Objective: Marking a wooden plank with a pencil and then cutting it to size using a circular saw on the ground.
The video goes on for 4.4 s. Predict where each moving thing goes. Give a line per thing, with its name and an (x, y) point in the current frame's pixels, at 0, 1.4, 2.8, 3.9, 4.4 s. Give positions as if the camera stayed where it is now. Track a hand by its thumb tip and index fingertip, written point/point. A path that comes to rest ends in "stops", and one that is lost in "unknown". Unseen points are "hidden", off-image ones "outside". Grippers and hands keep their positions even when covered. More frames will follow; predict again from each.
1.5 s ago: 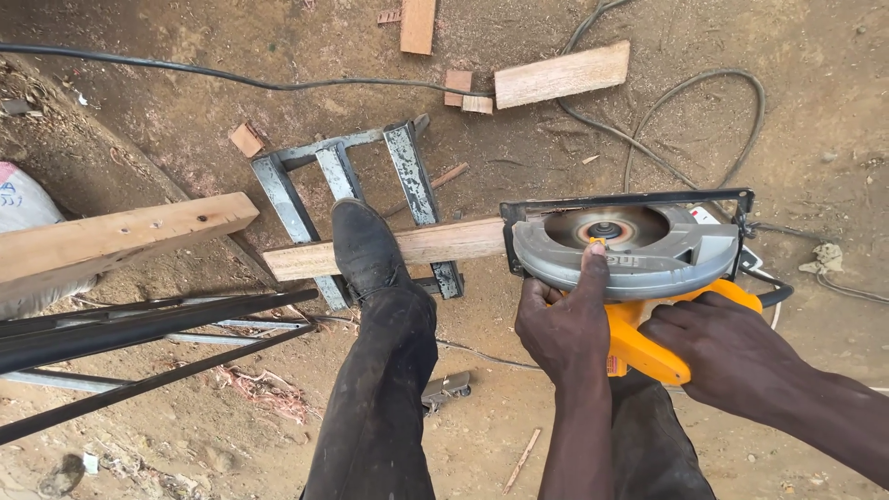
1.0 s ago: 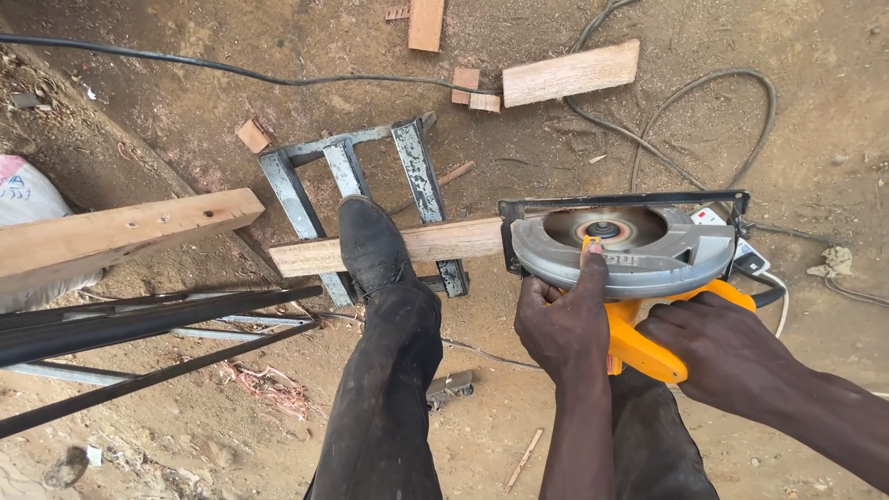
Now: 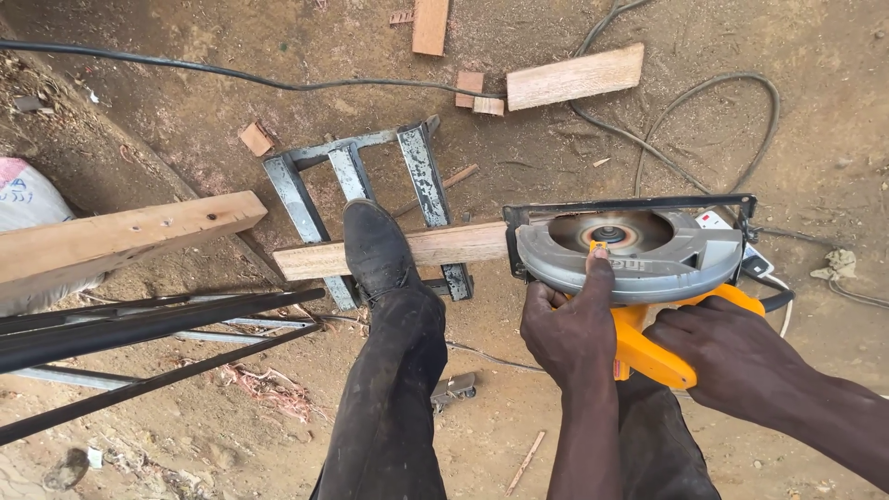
orange and grey circular saw: (635, 275) (630, 272) (622, 274) (612, 275) (609, 273)
left hand: (598, 254)/(574, 314) (602, 254)/(580, 310) (589, 256)/(567, 311) (579, 256)/(558, 309) (579, 255)/(557, 310)
right hand: (685, 364)/(670, 361) (696, 357)/(667, 345) (662, 351)/(653, 344) (647, 352)/(643, 345) (656, 343)/(642, 343)

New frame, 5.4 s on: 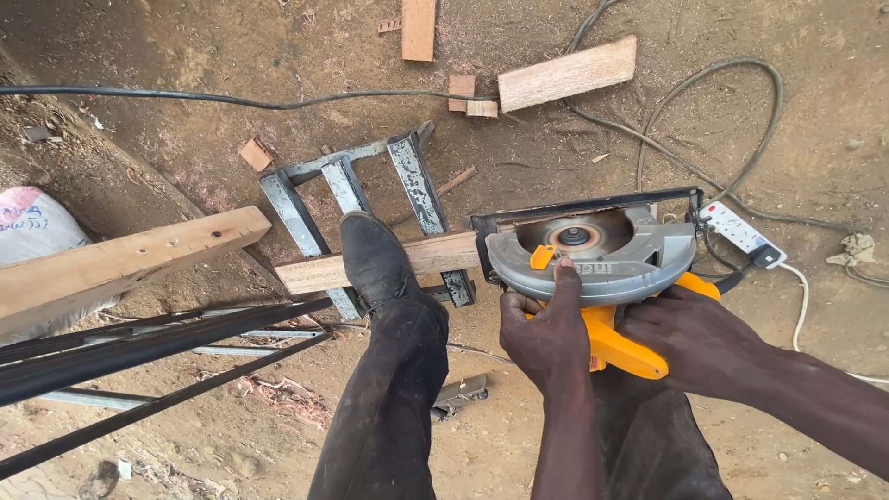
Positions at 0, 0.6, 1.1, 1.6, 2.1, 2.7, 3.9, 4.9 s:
orange and grey circular saw: (599, 276) (590, 277) (583, 276) (573, 277) (567, 279) (557, 280) (546, 281) (648, 289)
left hand: (564, 261)/(545, 317) (556, 262)/(537, 315) (545, 262)/(524, 318) (538, 264)/(516, 315) (529, 267)/(507, 319) (519, 268)/(497, 321) (510, 274)/(491, 319) (596, 276)/(560, 329)
right hand: (641, 348)/(631, 342) (634, 349)/(627, 342) (621, 352)/(616, 343) (608, 351)/(606, 344) (606, 358)/(601, 345) (600, 358)/(592, 346) (610, 354)/(565, 338) (705, 389)/(683, 373)

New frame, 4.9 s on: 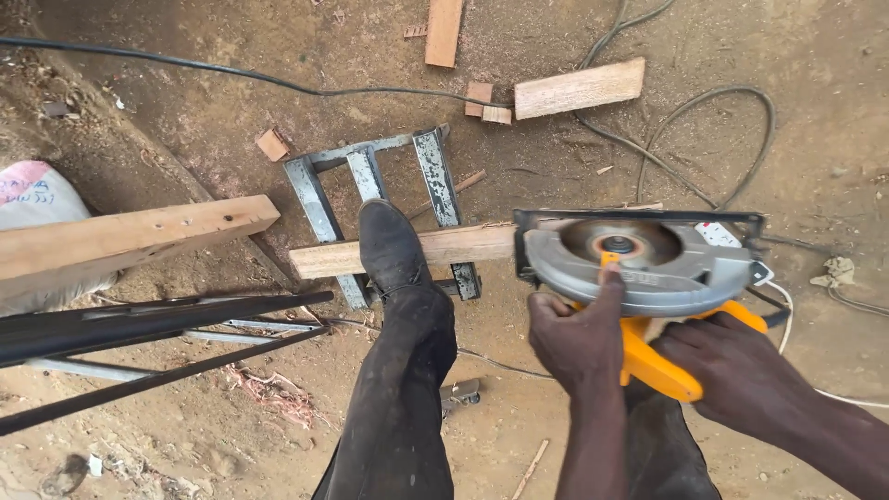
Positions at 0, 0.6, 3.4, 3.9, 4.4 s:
orange and grey circular saw: (643, 289) (845, 347) hidden hidden (781, 405)
long thin wooden plank: (472, 243) (472, 243) (489, 259) (505, 247) (482, 254)
left hand: (597, 271)/(563, 319) (662, 262)/(625, 294) (480, 288)/(429, 241) (489, 288)/(452, 226) (474, 295)/(440, 232)
right hand: (692, 388)/(673, 372) (664, 359)/(660, 318) unknown

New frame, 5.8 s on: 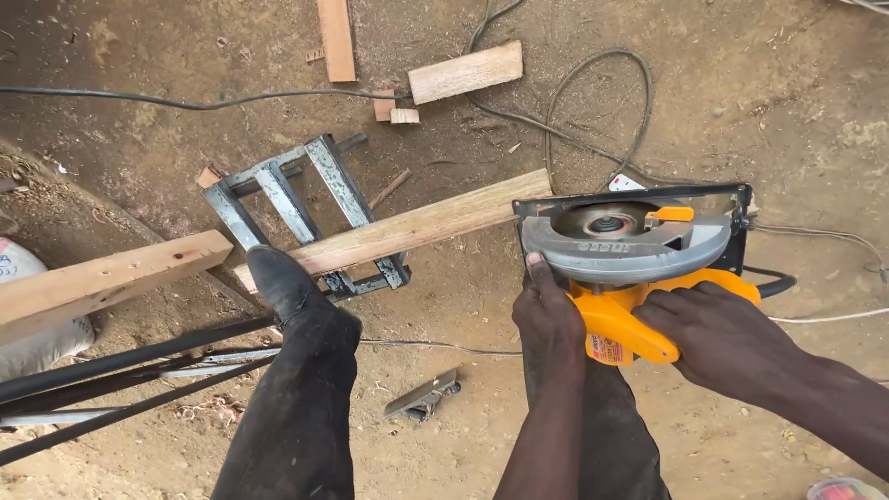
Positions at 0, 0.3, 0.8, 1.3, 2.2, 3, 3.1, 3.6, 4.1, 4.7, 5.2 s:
orange and grey circular saw: (636, 267) (634, 259) (651, 272) (627, 272) (620, 259) (618, 260) (619, 259) (620, 256) (620, 254) stops
left hand: (530, 257)/(573, 296) (553, 242)/(555, 276) (691, 217)/(596, 169) (576, 242)/(572, 293) (579, 231)/(571, 278) (578, 234)/(573, 270) (578, 234)/(570, 276) (584, 230)/(577, 263) (588, 228)/(578, 266) (595, 222)/(584, 259) (596, 224)/(585, 255)
right hand: (687, 346)/(645, 337) (677, 339)/(642, 328) (683, 355)/(625, 331) (671, 355)/(641, 349) (667, 341)/(644, 333) (669, 340)/(643, 334) (668, 339)/(646, 333) (678, 335)/(646, 326) (677, 333)/(648, 324) (677, 332)/(649, 317) (679, 328)/(653, 316)

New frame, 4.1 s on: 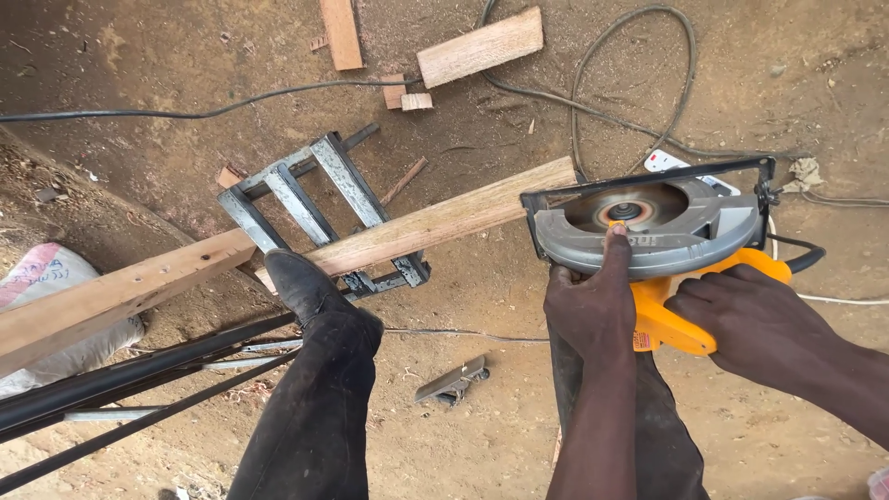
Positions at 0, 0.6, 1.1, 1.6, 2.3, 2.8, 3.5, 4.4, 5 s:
orange and grey circular saw: (656, 251) (654, 248) (655, 245) (651, 243) (644, 242) (639, 242) (629, 243) (620, 246) (613, 247)
left hand: (617, 230)/(605, 270) (625, 224)/(613, 263) (625, 225)/(614, 259) (628, 223)/(605, 266) (626, 222)/(601, 265) (615, 224)/(592, 267) (603, 226)/(584, 278) (591, 229)/(572, 283) (582, 232)/(559, 288)
right hand: (722, 335)/(689, 325) (723, 332)/(690, 316) (725, 328)/(694, 315) (729, 317)/(697, 312) (726, 316)/(690, 308) (723, 316)/(689, 309) (708, 307)/(684, 310) (710, 315)/(677, 312) (700, 314)/(669, 313)

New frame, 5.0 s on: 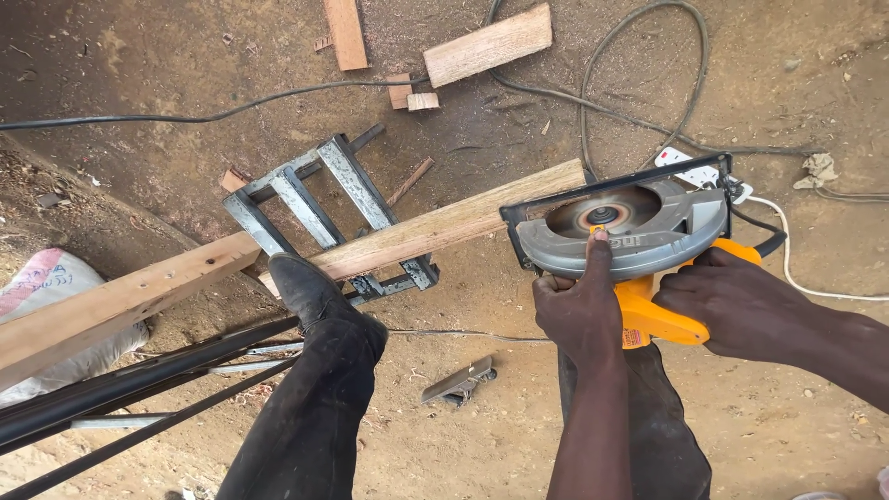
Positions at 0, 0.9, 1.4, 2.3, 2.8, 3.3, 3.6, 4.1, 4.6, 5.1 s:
orange and grey circular saw: (629, 250) (616, 254) (610, 256) (600, 260) (594, 263) (592, 254) (588, 256) (583, 257) (579, 258) (589, 262)
left hand: (600, 236)/(576, 293) (586, 240)/(563, 297) (579, 244)/(555, 299) (565, 248)/(540, 302) (555, 251)/(532, 307) (566, 245)/(541, 299) (562, 246)/(540, 298) (554, 249)/(532, 301) (544, 252)/(526, 303) (547, 251)/(530, 303)
right hand: (717, 317)/(686, 315) (697, 320)/(675, 320) (680, 320)/(661, 325) (672, 324)/(652, 326) (659, 328)/(641, 328) (664, 317)/(642, 316) (662, 318)/(642, 317) (659, 318)/(635, 316) (651, 320)/(629, 318) (644, 330)/(628, 323)

